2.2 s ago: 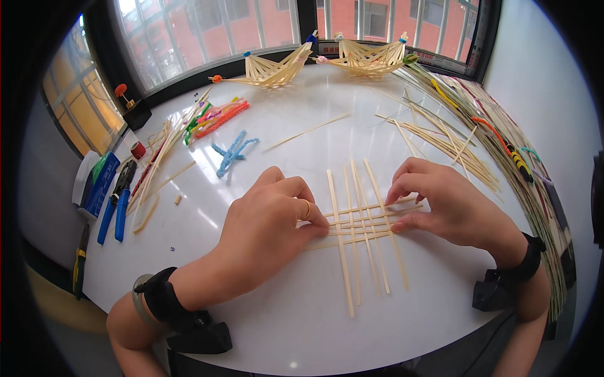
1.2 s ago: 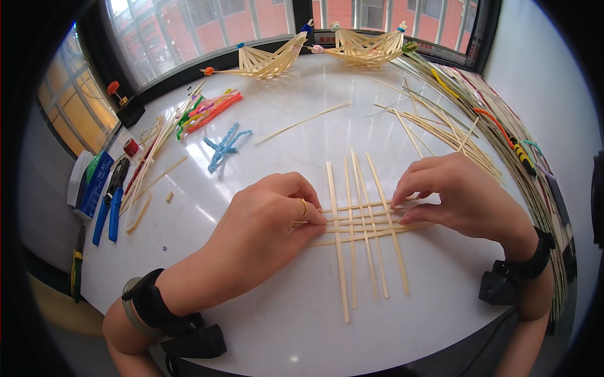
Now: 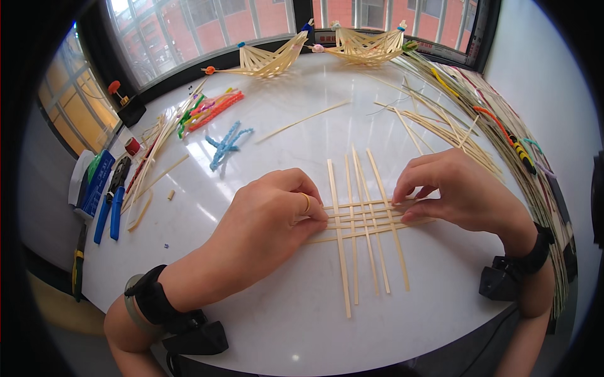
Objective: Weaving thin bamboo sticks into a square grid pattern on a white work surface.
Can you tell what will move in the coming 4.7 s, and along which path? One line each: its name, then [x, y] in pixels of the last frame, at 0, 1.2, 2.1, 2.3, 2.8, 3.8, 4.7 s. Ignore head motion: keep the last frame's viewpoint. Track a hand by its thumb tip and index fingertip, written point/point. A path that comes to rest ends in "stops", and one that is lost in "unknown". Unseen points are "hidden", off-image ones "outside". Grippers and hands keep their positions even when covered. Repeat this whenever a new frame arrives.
thin bamboo stick: [464, 140] [464, 140] [464, 140] [464, 140] [456, 129] [476, 106] [477, 72]
right hand: [407, 220]/[404, 204] [411, 199]/[413, 188] [446, 154]/[451, 148] [459, 139]/[462, 134] [461, 148]/[465, 140] [481, 122]/[484, 125] [474, 93]/[476, 96]

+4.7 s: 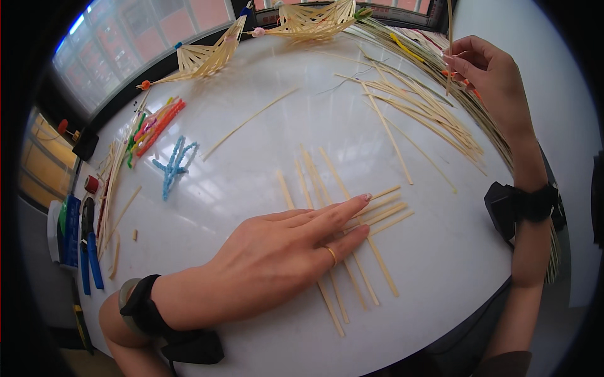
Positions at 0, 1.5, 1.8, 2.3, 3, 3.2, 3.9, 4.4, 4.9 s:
thin bamboo stick: [450, 40] [389, 110] [389, 112] [380, 123] [368, 126] [367, 127] [368, 111] [370, 108] [364, 127]
left hand: [322, 256]/[364, 229] [323, 259]/[354, 232] [323, 257]/[355, 231] [322, 258]/[355, 229] [320, 259]/[354, 234] [323, 259]/[355, 232] [323, 259]/[357, 230] [322, 257]/[355, 233] [322, 260]/[351, 236]
right hand: [443, 60]/[445, 63] [397, 144]/[400, 139] [397, 147]/[402, 144] [385, 145]/[389, 143] [382, 164]/[382, 156] [381, 166]/[382, 156] [390, 136]/[391, 133] [386, 132]/[387, 131] [378, 154]/[378, 156]

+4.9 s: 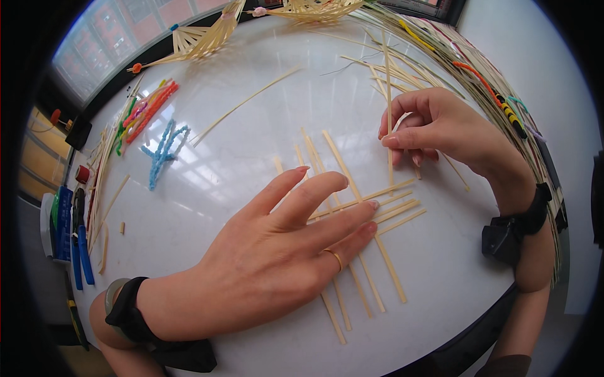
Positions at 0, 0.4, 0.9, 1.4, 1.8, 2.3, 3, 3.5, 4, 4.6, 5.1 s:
thin bamboo stick: [389, 108] [385, 122] [399, 103] [403, 101] [406, 100] [405, 99] [396, 103] [403, 98] [387, 104] [387, 116] [386, 122]
left hand: [323, 260]/[356, 234] [323, 258]/[356, 230] [324, 259]/[359, 231] [325, 260]/[351, 237] [314, 273]/[348, 240] [314, 273]/[349, 239] [316, 272]/[348, 239] [316, 271]/[350, 238] [320, 268]/[352, 235] [321, 264]/[351, 232] [324, 260]/[354, 229]
right hand: [389, 144]/[388, 146] [384, 150]/[384, 151] [396, 149]/[397, 149] [401, 151]/[403, 148] [405, 151]/[405, 145] [406, 150]/[405, 148] [397, 151]/[400, 150] [405, 159]/[401, 150] [392, 155]/[392, 149] [387, 157]/[387, 160] [385, 160]/[384, 160]

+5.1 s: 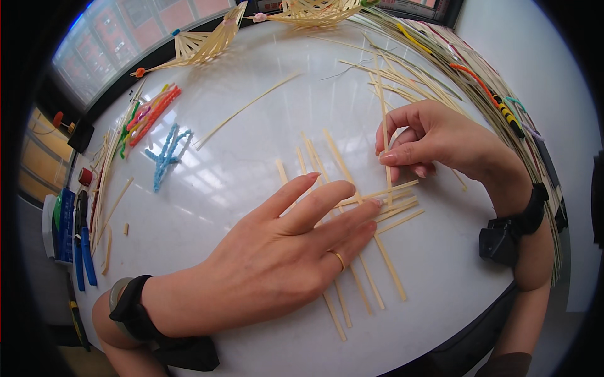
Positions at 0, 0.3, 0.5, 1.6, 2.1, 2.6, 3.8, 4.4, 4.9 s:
thin bamboo stick: [384, 124] [386, 129] [385, 131] [374, 117] [382, 147] [381, 170] [381, 171] [381, 171] [382, 184]
left hand: [326, 259]/[355, 229] [321, 269]/[348, 241] [321, 268]/[350, 239] [323, 256]/[361, 229] [325, 260]/[364, 224] [323, 260]/[365, 220] [326, 258]/[370, 223] [329, 261]/[372, 222] unknown
right hand: [384, 161]/[383, 161] [385, 157]/[382, 158] [383, 160]/[382, 160] [388, 182]/[389, 178] [381, 164]/[385, 169] [400, 184]/[414, 174] [411, 169]/[396, 147] [408, 237]/[373, 128] [417, 257]/[369, 132]

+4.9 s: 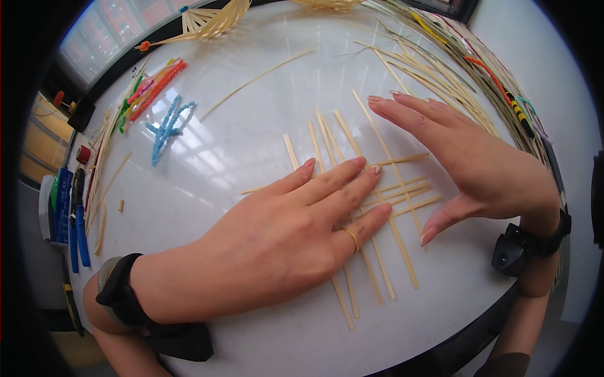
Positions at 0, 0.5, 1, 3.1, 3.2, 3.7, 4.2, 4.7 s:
woven bamboo stick grid: [348, 203] [347, 204] [348, 206] [354, 192] [354, 192] [354, 194] stops
thin bamboo stick: [394, 166] [394, 168] [395, 178] [399, 186] [399, 179] [403, 183] [407, 189] [407, 189]
right hand: [425, 246]/[383, 111] [426, 248]/[381, 121] [418, 239]/[385, 122] [398, 187]/[358, 112] [405, 178]/[373, 112] [409, 183]/[378, 125] [434, 247]/[380, 126] [417, 243]/[388, 113]

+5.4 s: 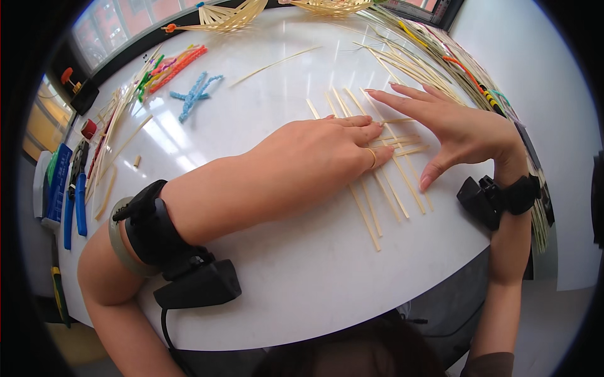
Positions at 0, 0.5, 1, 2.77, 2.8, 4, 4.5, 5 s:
woven bamboo stick grid: [362, 151] [362, 152] [364, 150] [350, 129] [348, 129] [336, 114] stops
thin bamboo stick: [401, 148] [397, 147] [398, 148] [379, 121] [376, 116] [333, 91] [331, 91] [336, 89]
right hand: [425, 203]/[378, 96] [419, 201]/[371, 94] [418, 203]/[369, 95] [398, 103]/[376, 62] [396, 102]/[375, 60] [374, 138]/[357, 93] [374, 132]/[367, 99] [374, 130]/[367, 93]

